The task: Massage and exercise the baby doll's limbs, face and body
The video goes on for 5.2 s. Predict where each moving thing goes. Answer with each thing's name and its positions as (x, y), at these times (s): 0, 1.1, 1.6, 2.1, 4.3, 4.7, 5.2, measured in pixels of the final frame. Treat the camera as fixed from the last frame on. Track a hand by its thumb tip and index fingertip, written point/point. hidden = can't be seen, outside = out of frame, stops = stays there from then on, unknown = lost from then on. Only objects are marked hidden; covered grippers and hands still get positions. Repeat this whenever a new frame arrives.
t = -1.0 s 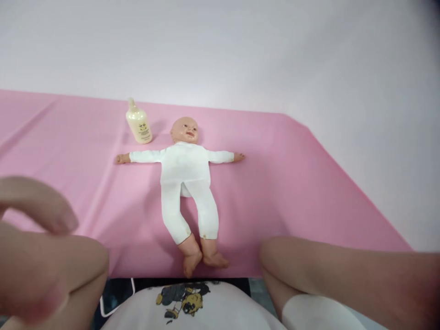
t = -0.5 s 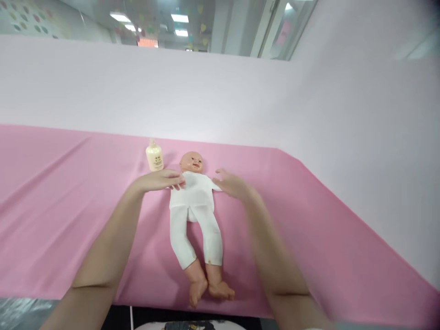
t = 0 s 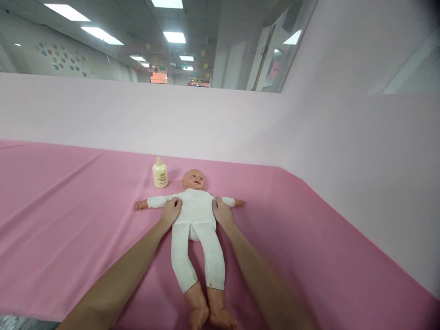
left hand: (181, 199)/(179, 205) (179, 202)/(173, 200) (170, 194)/(158, 193) (162, 191)/(160, 190) (161, 190)/(148, 182) (176, 200)/(183, 191) (159, 189)/(150, 185)
right hand: (213, 200)/(213, 201) (218, 195)/(226, 189) (220, 194)/(230, 187) unknown

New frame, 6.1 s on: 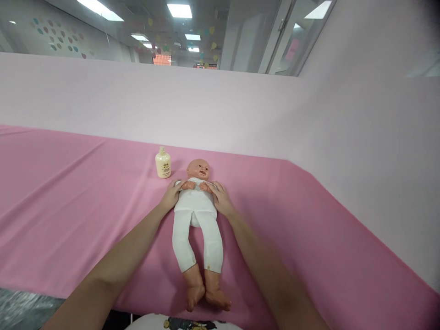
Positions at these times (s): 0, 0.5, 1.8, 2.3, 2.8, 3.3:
left hand: (181, 190)/(187, 181) (169, 179)/(163, 176) (177, 191)/(185, 180) (172, 182)/(166, 179) (173, 182)/(171, 177) (179, 190)/(186, 181)
right hand: (214, 193)/(205, 183) (228, 184)/(238, 176) (216, 194)/(209, 183) (226, 187)/(242, 179) (229, 187)/(243, 177) (218, 195)/(210, 183)

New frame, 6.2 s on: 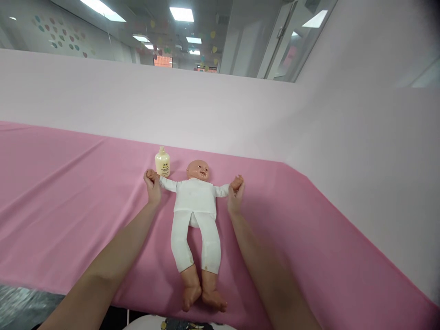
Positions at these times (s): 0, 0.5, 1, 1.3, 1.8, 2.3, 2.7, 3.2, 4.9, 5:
left hand: (157, 175)/(151, 171) (181, 188)/(188, 180) (169, 179)/(163, 169) unknown
right hand: (231, 186)/(240, 177) (212, 194)/(203, 186) (225, 186)/(230, 177) (238, 187)/(247, 182) (212, 193)/(205, 184) (211, 194)/(202, 187) (227, 186)/(232, 176) (239, 187)/(246, 182) (233, 185)/(245, 179) (226, 185)/(235, 176)

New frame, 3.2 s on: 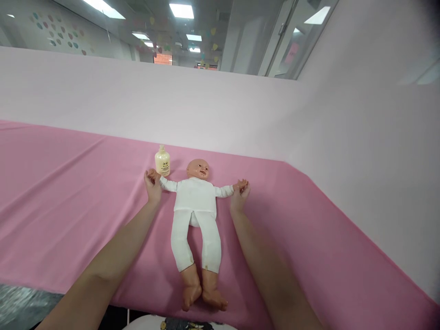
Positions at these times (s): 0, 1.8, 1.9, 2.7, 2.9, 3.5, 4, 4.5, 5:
left hand: (156, 176)/(147, 171) (159, 176)/(155, 169) (166, 177)/(163, 168) (163, 177)/(152, 170) (161, 178)/(150, 172) (183, 188)/(191, 182) (163, 176)/(152, 169) (170, 178)/(162, 168) (183, 187)/(185, 178)
right hand: (239, 186)/(247, 181) (233, 184)/(245, 177) (227, 184)/(235, 175) (229, 185)/(244, 179) (231, 186)/(246, 182) (210, 194)/(203, 183) (232, 184)/(244, 177) (230, 184)/(239, 175) (212, 193)/(209, 179)

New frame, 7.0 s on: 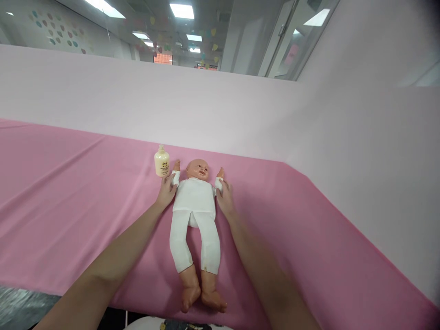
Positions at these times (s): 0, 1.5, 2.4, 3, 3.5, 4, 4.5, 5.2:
left hand: (178, 184)/(175, 175) (177, 185)/(170, 172) (175, 189)/(176, 184) (176, 185)/(174, 178) stops
right hand: (217, 187)/(219, 179) (217, 189)/(224, 179) (218, 192)/(220, 187) (219, 188)/(221, 183) (216, 188)/(217, 182) (216, 189)/(218, 182) (218, 192)/(220, 189) (217, 189)/(219, 183)

